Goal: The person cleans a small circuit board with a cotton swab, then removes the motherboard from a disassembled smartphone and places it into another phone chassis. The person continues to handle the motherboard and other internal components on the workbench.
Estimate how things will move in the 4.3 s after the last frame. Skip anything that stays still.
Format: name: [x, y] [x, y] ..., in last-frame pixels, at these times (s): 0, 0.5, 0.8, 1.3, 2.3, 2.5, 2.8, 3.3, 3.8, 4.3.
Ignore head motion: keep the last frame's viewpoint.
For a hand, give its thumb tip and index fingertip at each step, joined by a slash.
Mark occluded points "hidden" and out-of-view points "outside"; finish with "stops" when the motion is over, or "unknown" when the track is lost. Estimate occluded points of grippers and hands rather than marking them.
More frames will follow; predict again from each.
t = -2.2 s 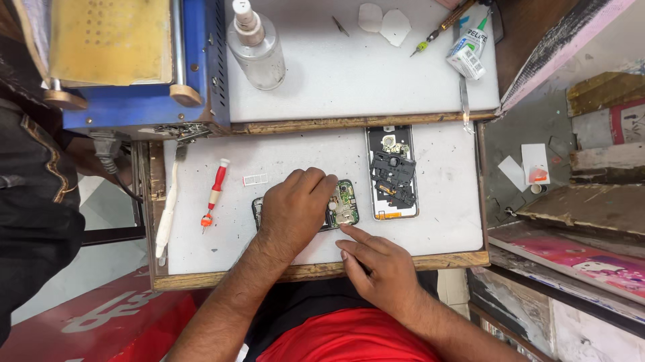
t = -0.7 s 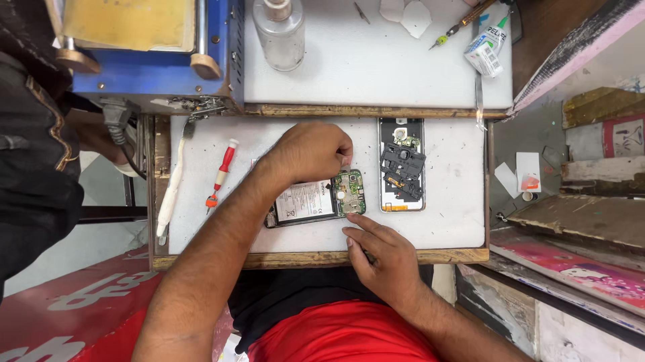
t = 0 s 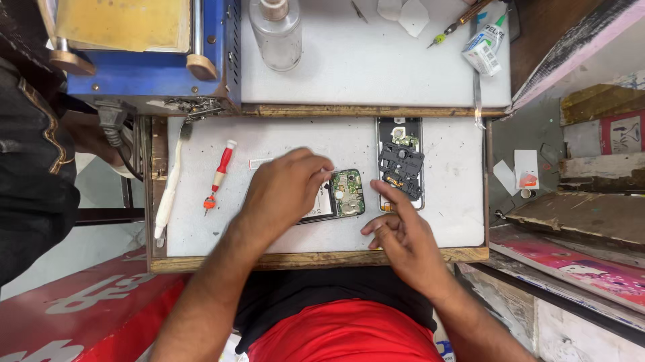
small metal blade: hidden hidden hidden hidden hidden hidden hidden [281, 168] [250, 165] [217, 161]
left hand: [328, 173]/[329, 171] [331, 202]/[335, 196] [327, 199]/[334, 195] [321, 181]/[321, 177] [329, 176]/[328, 176] [331, 176]/[330, 175] [325, 174]/[325, 171] [276, 171]/[274, 165] [241, 175]/[230, 162] [336, 218]/[329, 214]
right hand: [376, 224]/[379, 182] [376, 215]/[375, 169] [380, 212]/[379, 167] [368, 190]/[360, 168] [369, 178]/[364, 170] [364, 182]/[360, 166] [363, 181]/[356, 169] [364, 183]/[355, 170] [366, 192]/[361, 174] [358, 206]/[365, 186]

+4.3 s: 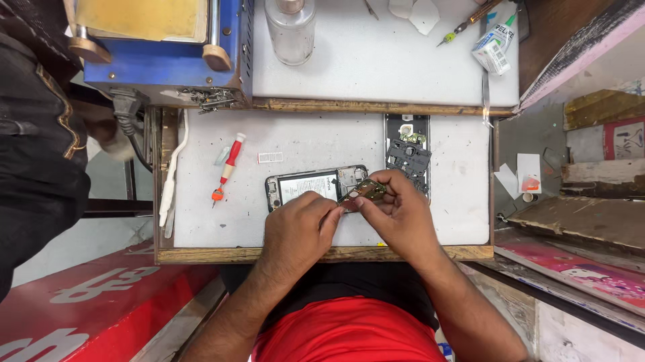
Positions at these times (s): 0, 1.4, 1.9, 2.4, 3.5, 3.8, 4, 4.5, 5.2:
green phone motherboard: [363, 193] [431, 179] [433, 178] [436, 175] [404, 169] [409, 170] [412, 171] [408, 175] [404, 178]
phone chassis with white battery: [316, 189] [316, 189] [316, 189] [329, 190] [309, 178] stops
left hand: [340, 212]/[334, 209] [410, 186]/[414, 169] [421, 178]/[417, 171] [340, 213]/[352, 168] [401, 183]/[392, 184] [409, 185]/[400, 184] [409, 185]/[399, 185] [407, 186]/[400, 182] [405, 185]/[401, 175]
right hand: [363, 201]/[370, 181] [422, 188]/[442, 159] [424, 184]/[445, 155] [435, 183]/[459, 145] [424, 186]/[420, 169] [416, 182]/[421, 170] [419, 180]/[424, 173] [415, 180]/[420, 176] [415, 181]/[417, 174]

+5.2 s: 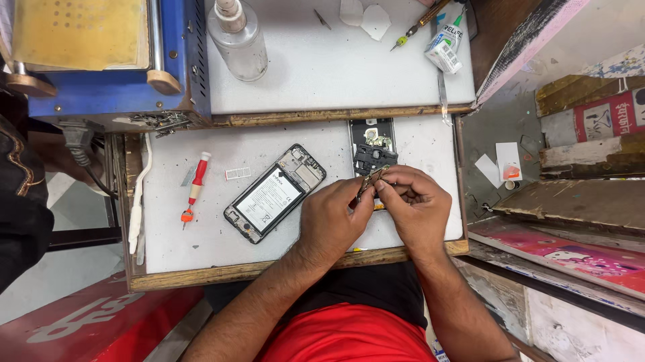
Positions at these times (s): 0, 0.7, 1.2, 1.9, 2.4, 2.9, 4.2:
green phone motherboard: [370, 183] [369, 181] [354, 173] [374, 175] [361, 172] [362, 178] [338, 199]
left hand: [371, 191]/[366, 181] [369, 191]/[364, 188] [352, 188]/[354, 186] [369, 190]/[367, 182] [361, 184]/[354, 186] [359, 195]/[364, 184] [277, 229]/[255, 187]
right hand: [382, 185]/[384, 178] [380, 185]/[381, 178] [386, 183]/[390, 166] [382, 187]/[385, 179] [393, 185]/[393, 175] [383, 191]/[381, 176] [346, 219]/[346, 189]

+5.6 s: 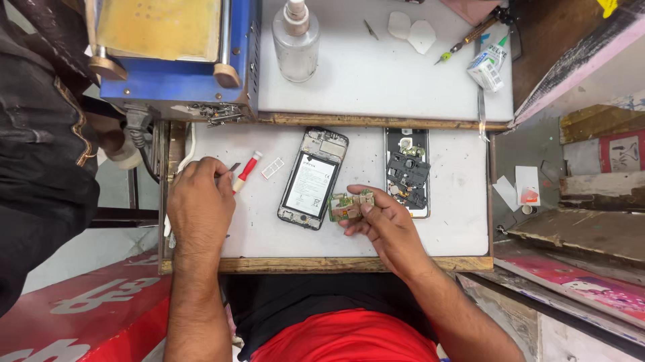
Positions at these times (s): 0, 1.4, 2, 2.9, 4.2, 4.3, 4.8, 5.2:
green phone motherboard: [351, 206] [361, 219] [363, 222] [360, 226] [370, 231] [370, 231] [364, 235] [358, 241]
left hand: [228, 175]/[220, 170] [339, 219]/[342, 210] [343, 222]/[346, 212] [340, 224]/[343, 208] [347, 228]/[349, 218] [345, 228]/[348, 217] [333, 235]/[341, 223] [337, 233]/[339, 234]
right hand: [365, 205]/[349, 189] [361, 226]/[359, 216] [368, 226]/[364, 215] [368, 228]/[362, 215] [358, 235]/[355, 226] [358, 234]/[354, 226] [352, 236]/[349, 229] [349, 244]/[344, 236]

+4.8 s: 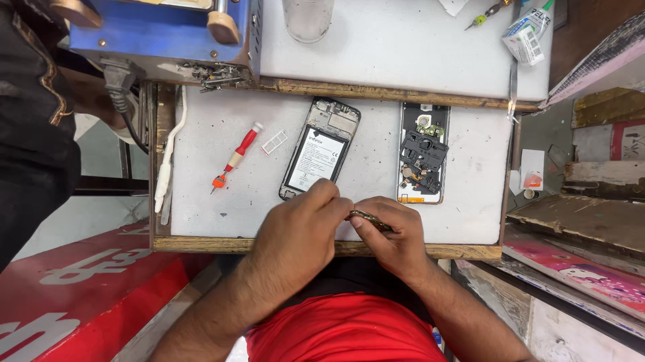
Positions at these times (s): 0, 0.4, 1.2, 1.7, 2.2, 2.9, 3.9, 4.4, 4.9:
green phone motherboard: [369, 219] [362, 225] [359, 228] [368, 223] [371, 221] [359, 229] [377, 218] stops
small metal blade: hidden hidden [334, 236] hidden hidden [336, 237] [361, 234] hidden hidden
left hand: [335, 218]/[345, 206] [339, 217]/[342, 218] [341, 220]/[340, 220] [344, 228]/[347, 214] [347, 228]/[353, 212] [339, 224]/[338, 224] [352, 230]/[351, 218] [355, 232]/[364, 213] [345, 234]/[356, 217]
right hand: [355, 219]/[352, 211] [351, 228]/[346, 219] [351, 232]/[350, 225] [361, 230]/[356, 221] [361, 227]/[356, 218] [350, 234]/[351, 226] [378, 225]/[369, 215] [376, 227]/[367, 217] [371, 225]/[365, 216]

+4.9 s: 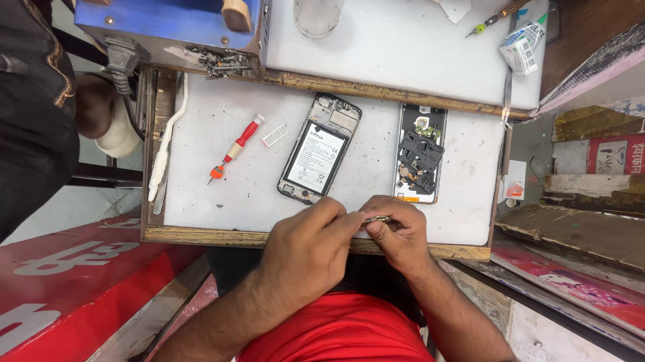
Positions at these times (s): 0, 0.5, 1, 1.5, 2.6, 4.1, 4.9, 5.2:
green phone motherboard: [377, 220] [370, 230] [375, 215] [360, 204] [342, 202] [329, 199] [333, 203] hidden
left hand: [346, 233]/[358, 215] [338, 236]/[343, 235] [352, 209]/[357, 210] [341, 210]/[343, 201] [323, 214]/[324, 197] [319, 199]/[322, 189] [313, 211]/[319, 196] [318, 214]/[322, 197]
right hand: [369, 226]/[363, 217] [363, 237]/[369, 226] [371, 220]/[377, 211] [361, 210]/[376, 190] [346, 200]/[351, 199] [348, 198]/[345, 193] stops

